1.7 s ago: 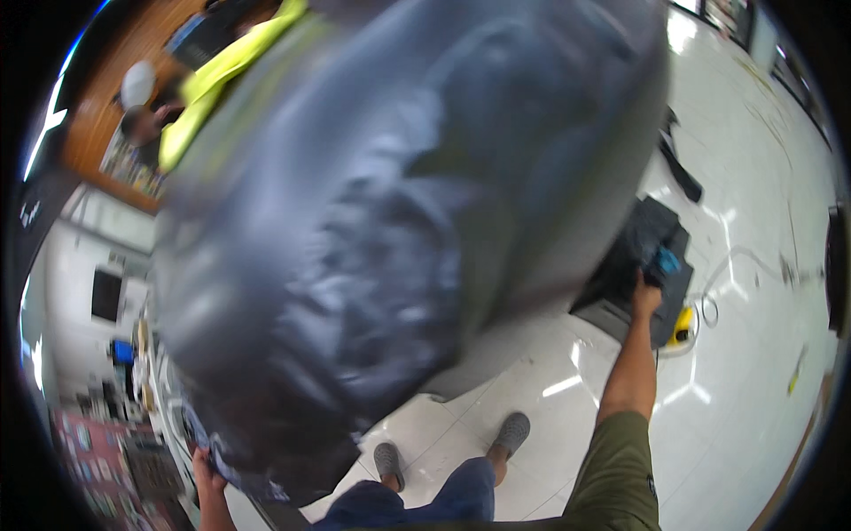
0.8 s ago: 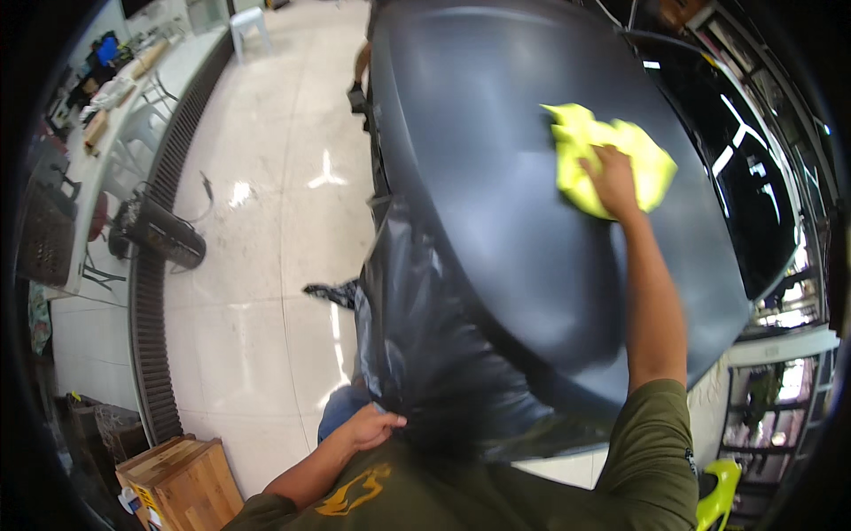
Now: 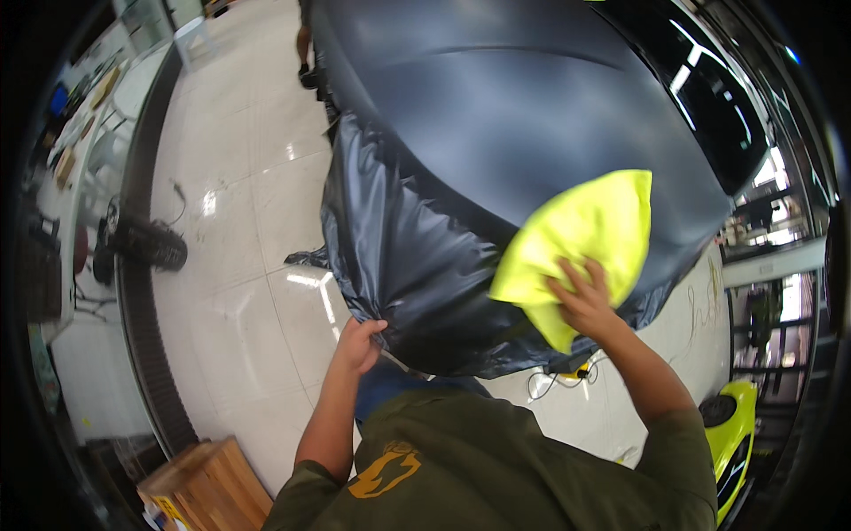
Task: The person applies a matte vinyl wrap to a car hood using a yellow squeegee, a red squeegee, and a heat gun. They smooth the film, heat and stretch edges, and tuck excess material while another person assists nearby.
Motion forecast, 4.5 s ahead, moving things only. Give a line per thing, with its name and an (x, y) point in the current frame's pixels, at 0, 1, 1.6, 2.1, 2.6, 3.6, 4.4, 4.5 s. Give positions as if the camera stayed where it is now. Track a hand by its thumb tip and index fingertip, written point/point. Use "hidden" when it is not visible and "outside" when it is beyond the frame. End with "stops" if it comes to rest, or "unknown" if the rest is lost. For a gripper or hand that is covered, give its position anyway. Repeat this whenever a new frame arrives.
yellow microfiber cloth: (578, 246) (545, 90) stops
yellow Stanley heat gun: (574, 372) (574, 372) (585, 369) (622, 417) (579, 426) (489, 445) (382, 352) (366, 317)
matte dark grey vinyl wrap film: (432, 252) (606, 169) (606, 169) (606, 169) (606, 169) (449, 210) (451, 229) (447, 226)
left hand: (383, 325)/(388, 299) (413, 350)/(411, 355) (489, 377)/(473, 377) (594, 421)/(600, 395) (608, 412)/(600, 413) (331, 217)/(353, 204) (331, 234)/(352, 217) (331, 235)/(352, 217)
right hand: (563, 296)/(547, 278) (600, 390)/(603, 396) (582, 370)/(583, 379) (633, 409)/(632, 417) (569, 458)/(584, 439) (479, 483)/(482, 467) (278, 425)/(342, 410) (269, 393)/(331, 378)

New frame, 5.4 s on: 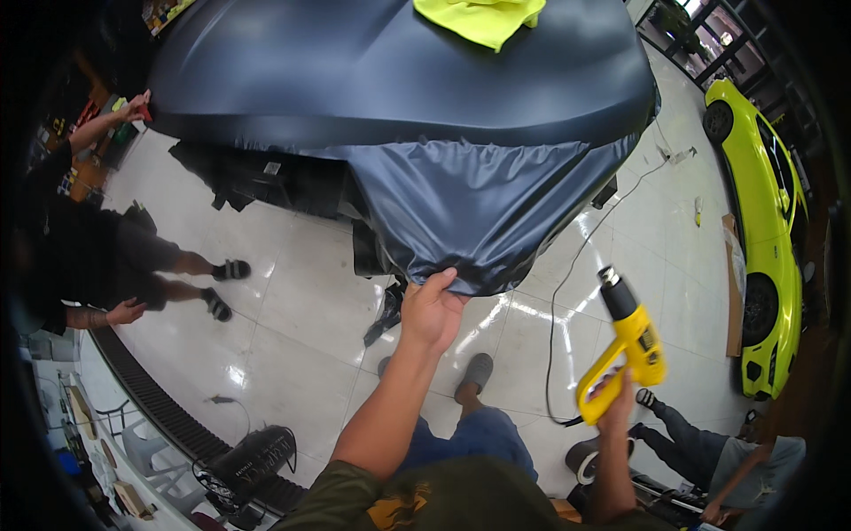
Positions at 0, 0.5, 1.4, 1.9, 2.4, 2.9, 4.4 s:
yellow Stanley heat gun: (629, 342) (477, 318) (483, 314) (592, 329) (683, 297) (617, 257) (608, 267)
matte dark grey vinyl wrap film: (465, 186) (439, 184) (447, 181) (475, 185) (473, 183) stops
right hand: (627, 368)/(615, 365) (481, 316)/(464, 315) (490, 295)/(472, 291) (586, 345)/(581, 349) (660, 354)/(674, 349) (619, 326)/(640, 315) (610, 327)/(629, 312)

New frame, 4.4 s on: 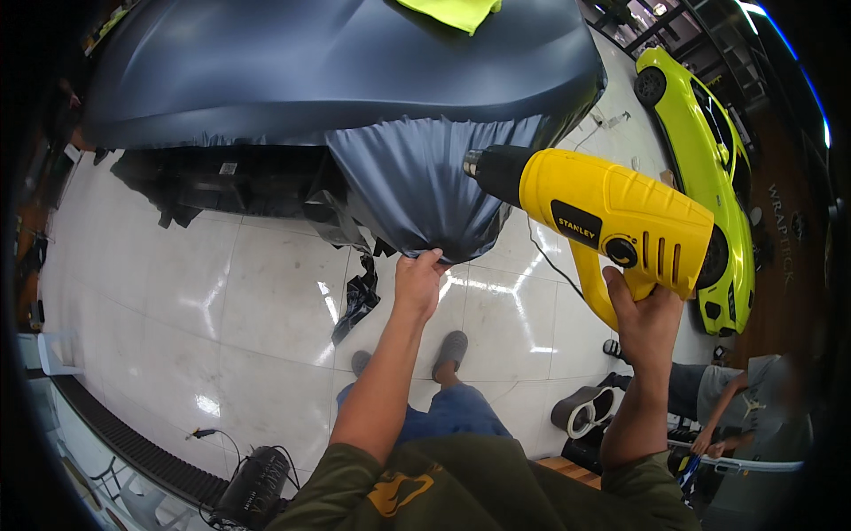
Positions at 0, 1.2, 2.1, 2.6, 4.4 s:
yellow Stanley heat gun: (598, 219) (656, 188) (613, 263) (469, 276) (481, 340)
matte dark grey vinyl wrap film: (425, 166) (433, 160) (435, 162) (426, 158) (452, 164)
left hand: (437, 252)/(438, 235) (416, 257)/(421, 240) (432, 256)/(435, 242) (388, 268)/(385, 243) (432, 269)/(441, 236)
right hand: (610, 268)/(621, 254) (645, 233)/(650, 225) (599, 301)/(598, 303) (486, 295)/(474, 296) (502, 239)/(490, 216)

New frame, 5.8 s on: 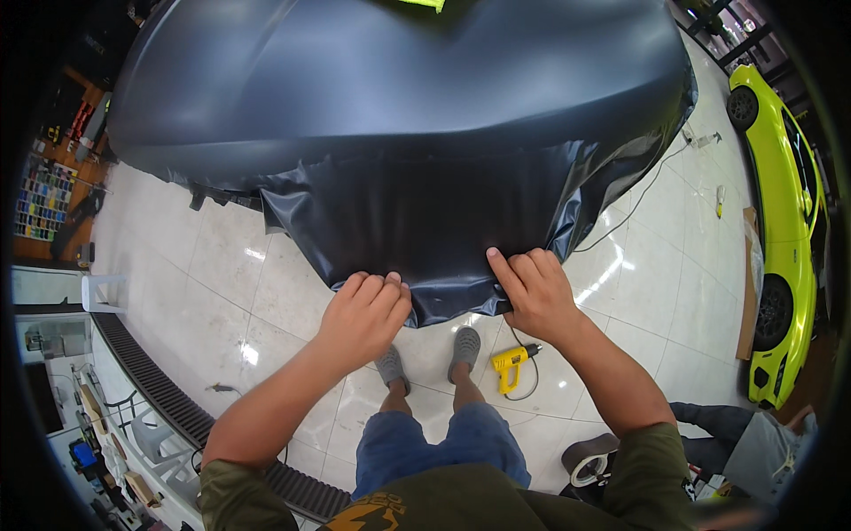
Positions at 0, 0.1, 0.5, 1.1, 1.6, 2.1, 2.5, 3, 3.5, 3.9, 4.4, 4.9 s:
matte dark grey vinyl wrap film: (432, 192) (428, 194) (399, 199) (386, 203) (385, 204) (394, 200) (395, 200) (401, 184) stops
left hand: (394, 310)/(403, 286) (394, 303)/(402, 278) (316, 260)/(295, 234) (284, 212)/(298, 181) (306, 221)/(323, 199) (313, 218)/(324, 202) (304, 221)/(319, 202) (342, 449)/(341, 451) (378, 434)/(372, 422) (352, 449)/(347, 441) (389, 421)/(386, 415) (325, 412)/(322, 401)
right hand: (513, 293)/(495, 251) (513, 285)/(492, 247) (450, 347)/(462, 296) (404, 299)/(384, 268) (406, 307)/(383, 266) (403, 294)/(382, 254) (408, 302)/(389, 260) (482, 408)/(485, 405) (527, 415)/(523, 407) (479, 390)/(477, 384) (490, 412)/(483, 400) (610, 409)/(608, 398)

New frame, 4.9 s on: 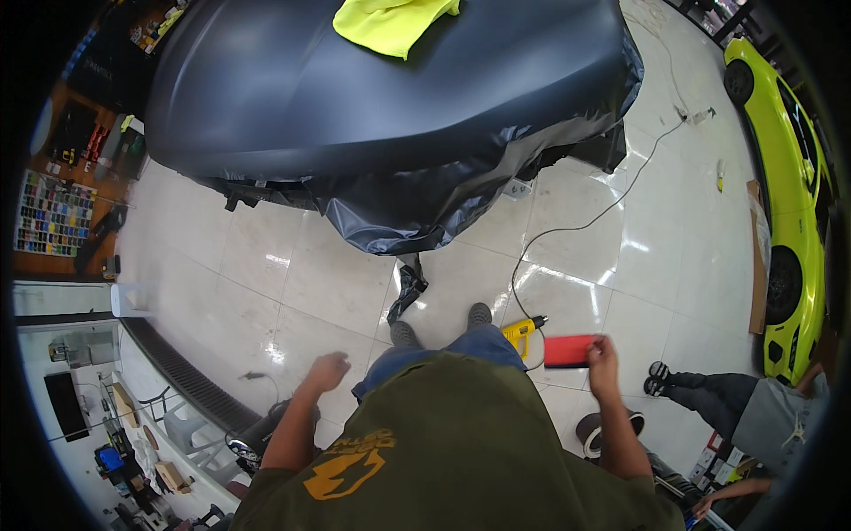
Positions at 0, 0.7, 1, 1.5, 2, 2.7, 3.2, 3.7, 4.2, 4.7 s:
red squeegee with blue edge: (570, 352) (498, 120) (440, 174) (457, 145) (472, 139) (406, 176) (422, 156) (430, 142) (398, 134) (338, 165)
matte dark grey vinyl wrap film: (406, 173) (406, 173) (406, 173) (406, 173) (402, 176) (393, 183) (396, 179) (393, 174) (388, 176) (392, 138)
left hand: (349, 365)/(346, 358) (317, 367)/(316, 360) (286, 348)/(287, 345) (305, 305)/(308, 301) (327, 185)/(335, 176) (341, 184)/(352, 180) (340, 183)/(350, 175) (324, 187)/(334, 176) (325, 172)/(333, 175) (316, 183)/(323, 177)
right hand: (590, 350)/(587, 340) (481, 145)/(482, 122) (414, 191)/(411, 169) (422, 167)/(426, 154) (416, 149)/(420, 137) (362, 192)/(355, 177) (367, 184)/(357, 171) (370, 168)/(376, 158) (342, 154)/(353, 145) (302, 180)/(311, 173)

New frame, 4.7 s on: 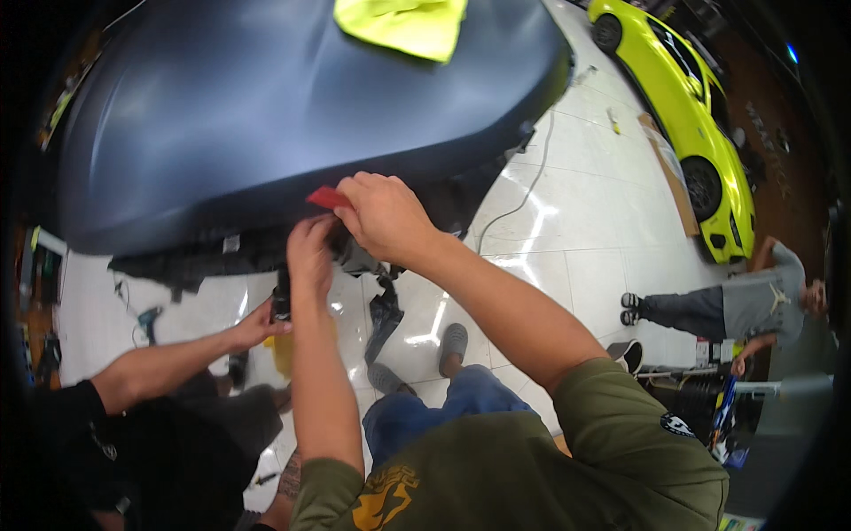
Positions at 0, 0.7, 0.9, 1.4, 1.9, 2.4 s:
red squeegee with blue edge: (328, 199) (515, 431) (566, 395) (595, 329) stops
matte dark grey vinyl wrap film: (386, 157) (415, 185) (415, 185) (444, 182) (480, 172) (501, 175)
left hand: (325, 220)/(330, 212) (479, 293)/(464, 281) (483, 201)/(470, 195) (492, 220)/(477, 211) (532, 218)/(511, 202) (536, 233)/(515, 218)
right hand: (341, 210)/(349, 200) (668, 284)/(675, 265) (694, 248)/(698, 231) (517, 144)/(507, 142) (536, 139)/(526, 133) (569, 173)/(551, 165)

